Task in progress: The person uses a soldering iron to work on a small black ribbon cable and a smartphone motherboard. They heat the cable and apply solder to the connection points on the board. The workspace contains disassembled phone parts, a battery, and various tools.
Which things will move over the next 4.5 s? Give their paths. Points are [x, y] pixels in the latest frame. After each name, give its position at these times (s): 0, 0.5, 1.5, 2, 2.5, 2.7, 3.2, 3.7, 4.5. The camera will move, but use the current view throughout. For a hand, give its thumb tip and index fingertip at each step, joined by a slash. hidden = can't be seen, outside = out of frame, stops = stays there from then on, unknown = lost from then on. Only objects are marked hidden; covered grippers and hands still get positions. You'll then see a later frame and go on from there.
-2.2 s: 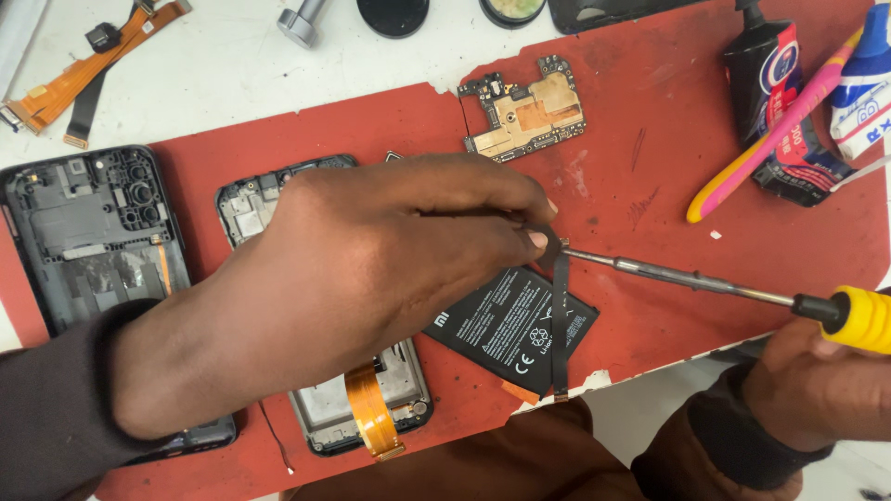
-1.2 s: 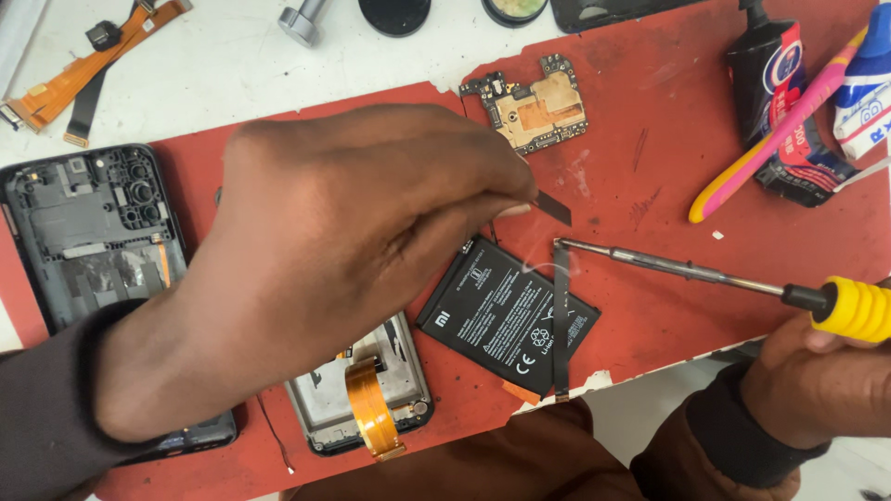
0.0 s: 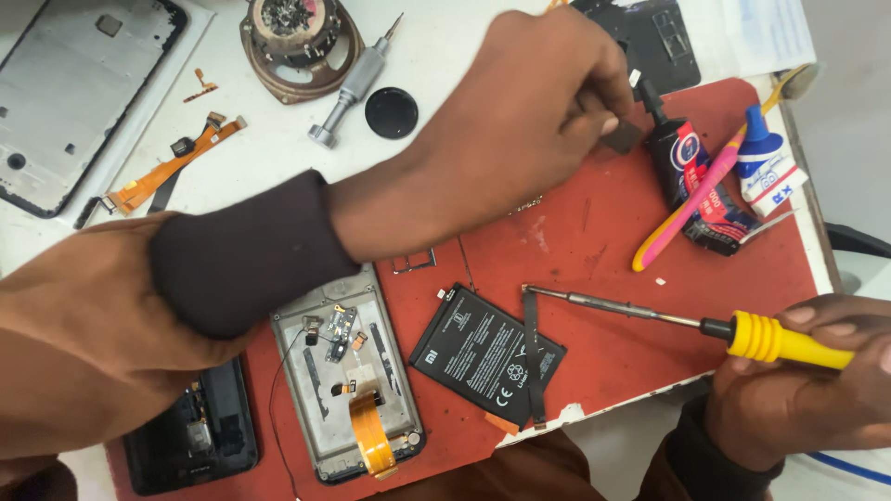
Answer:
yellow-handled soldering iron: [718, 328] [722, 335] [784, 301] [773, 283] [775, 287] [774, 292] [783, 293] [779, 291] [774, 296]
small black ribbon cable: [533, 356] [533, 356] [538, 295] [539, 286] stops
small dark rectangular plate: [621, 135] [597, 121] stops
left hand: [598, 96]/[614, 95] [552, 212]/[557, 183] [488, 375]/[510, 321] [490, 364]/[507, 321] [486, 368]/[515, 318] [488, 367]/[516, 318] [485, 378]/[514, 316] [489, 375]/[515, 318] [485, 366]/[513, 318]
right hand: [888, 346]/[820, 349] [887, 349]/[817, 356] [873, 352]/[806, 342] [871, 336]/[796, 310] [873, 332]/[799, 311] [878, 326]/[811, 312] [871, 325]/[804, 313] [871, 325]/[813, 306] [866, 320]/[809, 309]

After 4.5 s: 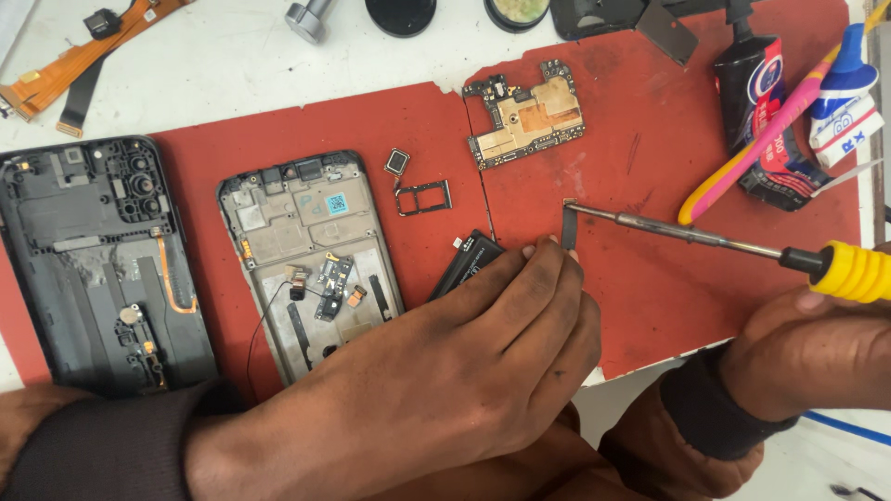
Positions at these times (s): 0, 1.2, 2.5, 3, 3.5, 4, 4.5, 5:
yellow-handled soldering iron: [803, 262] [801, 261] [841, 269] [769, 251] [757, 239] [725, 233] [727, 232] [742, 219]
small black ribbon cable: [569, 239] [567, 234] [477, 247] [468, 214] [462, 213] [457, 215] stops
left hand: [529, 345]/[571, 289] [534, 350]/[571, 295] [469, 278]/[461, 247] [439, 239]/[444, 223] [450, 230]/[453, 207] [459, 231]/[456, 208] [461, 232]/[453, 215] [459, 237]/[438, 225]
right hand: outside/[839, 279] outside/[845, 291] [863, 290]/[835, 306] [866, 311]/[775, 293] [867, 293]/[775, 279] [865, 284]/[776, 278] [867, 286]/[791, 280] [871, 281]/[816, 262]

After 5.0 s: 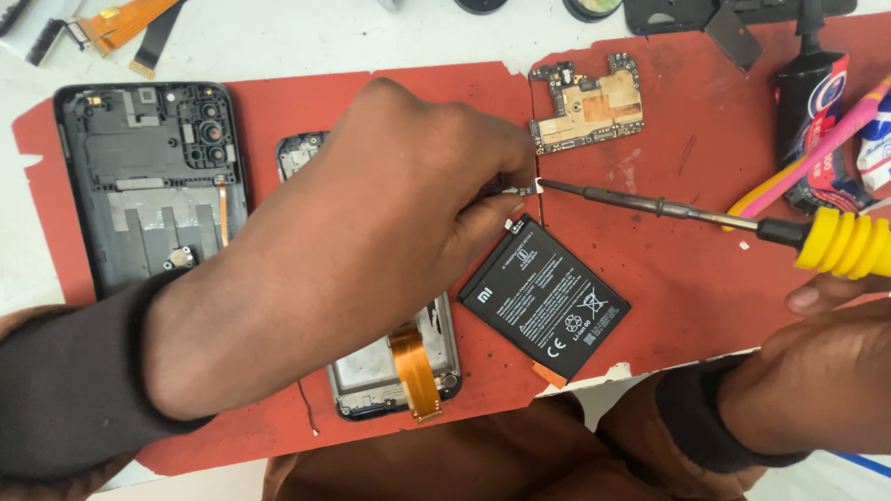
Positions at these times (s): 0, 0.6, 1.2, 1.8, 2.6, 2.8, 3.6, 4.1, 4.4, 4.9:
yellow-handled soldering iron: [782, 232] [818, 276] [789, 257] [789, 249] stops
small black ribbon cable: [518, 191] [526, 188] [522, 191] [525, 192] [525, 190] [529, 189] [531, 190] stops
left hand: [522, 209]/[501, 196] [523, 218]/[481, 203] [522, 211]/[481, 199] [524, 217]/[480, 202] [521, 216]/[471, 204] [525, 218]/[478, 205] [513, 212]/[480, 198] [504, 204]/[474, 199] [507, 203]/[479, 195] [498, 206]/[477, 199]
right hand: outside/[855, 283] outside/[841, 334] outside/[846, 325] [882, 307]/[847, 319] outside/[873, 271] outside/[865, 284] outside/[864, 307] outside/[868, 311] outside/[874, 307] outside/[864, 286]

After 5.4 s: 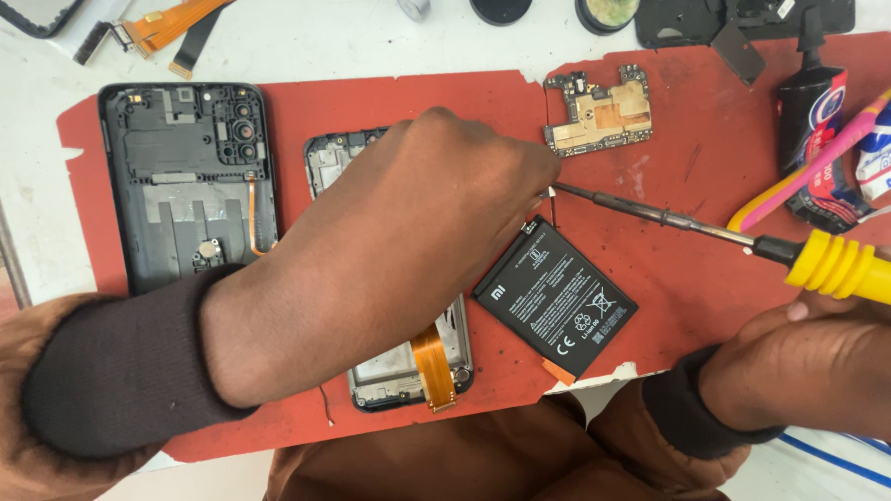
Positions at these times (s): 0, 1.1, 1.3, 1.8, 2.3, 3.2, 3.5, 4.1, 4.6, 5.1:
yellow-handled soldering iron: [775, 250] [776, 252] [778, 255] [777, 261] [774, 273] [771, 265] [821, 298] [845, 313] [834, 303] [795, 282]
small black ribbon cable: [548, 192] [546, 190] [545, 189] [542, 188] [545, 194] [542, 194] [549, 201] [556, 209] [562, 217] [568, 208]
left hand: [488, 207]/[482, 197] [518, 202]/[485, 199] [514, 204]/[480, 204] [516, 209]/[487, 198] [498, 214]/[480, 206] [487, 211]/[481, 193] [485, 217]/[495, 183] [491, 257]/[505, 241] [546, 245]/[537, 209] [555, 220]/[536, 209]
right hand: [870, 318]/[865, 293] [885, 322]/[848, 318] outside/[845, 321] [878, 353]/[844, 334] [886, 342]/[855, 316] outside/[879, 300] [886, 343]/[878, 331] [839, 330]/[833, 347] [853, 326]/[844, 327] [809, 352]/[850, 346]

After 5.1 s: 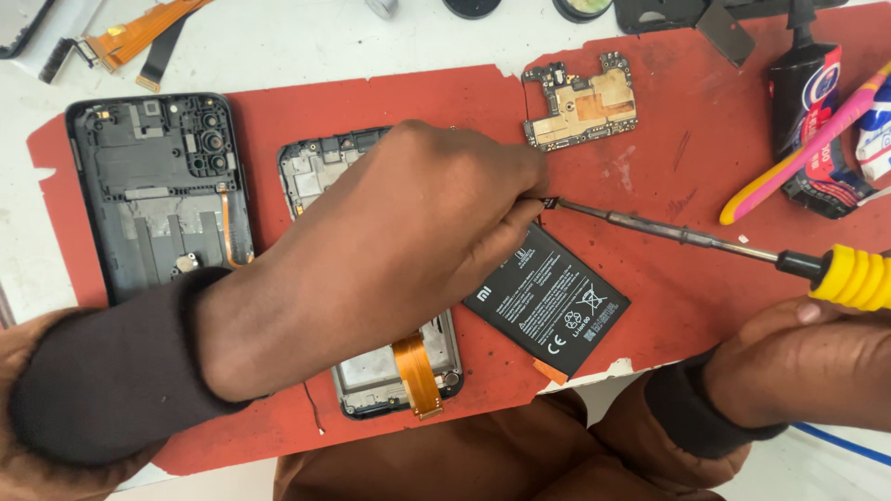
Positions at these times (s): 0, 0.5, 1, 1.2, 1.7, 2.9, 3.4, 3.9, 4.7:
yellow-handled soldering iron: [800, 264] [813, 273] [797, 275] [793, 272] [793, 272] [788, 287] [791, 287] [785, 280] [779, 280]
left hand: [532, 217]/[513, 206] [539, 215]/[505, 207] [529, 228]/[494, 218] [526, 226]/[499, 215] [524, 228]/[496, 219] [524, 245]/[486, 232] [508, 247]/[478, 239] [512, 256]/[486, 240] [458, 244]/[480, 239]
right hand: [818, 336]/[860, 328] [857, 347]/[865, 311] [821, 342]/[843, 319] [878, 351]/[862, 316] [874, 349]/[859, 316] [869, 355]/[851, 321] [870, 354]/[849, 321] [875, 347]/[850, 314] outside/[865, 306]

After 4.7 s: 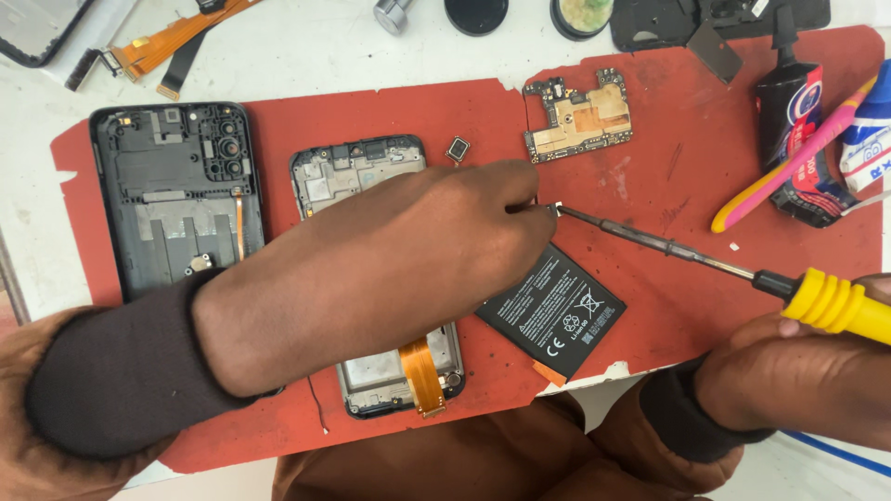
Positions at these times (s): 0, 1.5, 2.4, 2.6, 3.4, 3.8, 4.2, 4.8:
yellow-handled soldering iron: [775, 285] [781, 276] [776, 270] [775, 272] [778, 285] [767, 283] [771, 286] [841, 292]
small black ribbon cable: [554, 209] [569, 190] [571, 194] [571, 195] [567, 195] [567, 195] [566, 194] hidden
left hand: [462, 245]/[483, 239] [472, 243]/[504, 235] [474, 245]/[503, 235] [462, 246]/[495, 236] [479, 247]/[501, 241] [474, 247]/[503, 239] [468, 244]/[497, 235] [553, 187]/[521, 216]
right hand: outside/[860, 312] outside/[865, 318] [887, 355]/[857, 314] [873, 355]/[846, 314] outside/[869, 315] outside/[873, 314] outside/[872, 315] [872, 323]/[837, 338]

